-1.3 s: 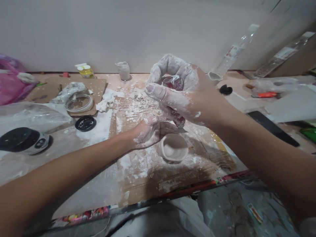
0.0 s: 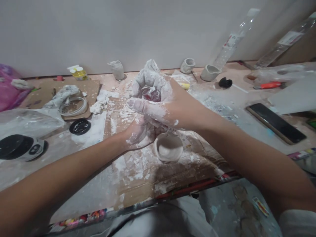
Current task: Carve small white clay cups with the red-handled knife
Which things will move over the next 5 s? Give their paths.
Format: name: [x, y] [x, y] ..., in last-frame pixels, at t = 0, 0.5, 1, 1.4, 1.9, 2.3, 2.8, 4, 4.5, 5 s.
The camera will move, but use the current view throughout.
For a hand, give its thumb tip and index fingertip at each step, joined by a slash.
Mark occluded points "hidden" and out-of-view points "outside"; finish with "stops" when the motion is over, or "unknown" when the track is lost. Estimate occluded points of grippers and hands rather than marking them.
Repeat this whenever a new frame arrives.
red-handled knife: [154, 105] [154, 106] [166, 104] [161, 108] [159, 111] [158, 112] [158, 107] [246, 55] [264, 48] [254, 51]
left hand: [155, 117]/[166, 108] [156, 116]/[164, 120] [156, 117]/[166, 118] [156, 115]/[167, 120] [158, 115]/[168, 117] [159, 115]/[164, 121] [156, 115]/[166, 120] [160, 145]/[169, 143] [154, 146]/[165, 141] [157, 145]/[163, 139]
right hand: [121, 108]/[138, 99] [128, 104]/[138, 96] [134, 88]/[145, 86] [130, 88]/[142, 89] [131, 95]/[139, 94] [129, 93]/[140, 92] [126, 89]/[144, 87] outside/[284, 18] unknown

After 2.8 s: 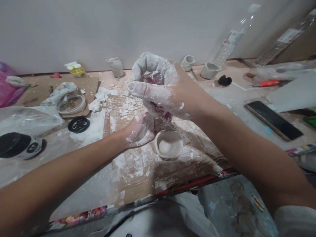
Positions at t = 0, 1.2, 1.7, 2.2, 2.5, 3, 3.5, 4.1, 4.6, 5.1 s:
red-handled knife: [159, 104] [248, 51] [267, 41] [257, 44] [190, 110] [178, 127] [178, 127] [178, 126] [180, 126] [208, 100]
left hand: [156, 113]/[166, 118] [160, 142]/[169, 140] [154, 143]/[165, 139] [157, 143]/[163, 137] [157, 143]/[163, 136] [160, 142]/[159, 139] [159, 141]/[160, 140] [156, 126]/[153, 135] [154, 129]/[154, 134] [155, 130]/[158, 135]

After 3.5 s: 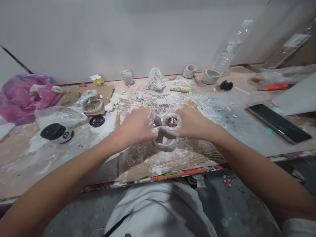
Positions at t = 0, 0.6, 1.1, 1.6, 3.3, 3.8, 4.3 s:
red-handled knife: [171, 122] [172, 122] [173, 121] [195, 100] hidden [172, 71] [170, 75]
left hand: [156, 132]/[157, 132] [152, 119]/[151, 127] [151, 121]/[153, 128] [152, 122]/[156, 129] unknown
right hand: [166, 130]/[168, 130] [165, 129]/[162, 129] [163, 130]/[161, 128] [186, 82]/[195, 93] unknown

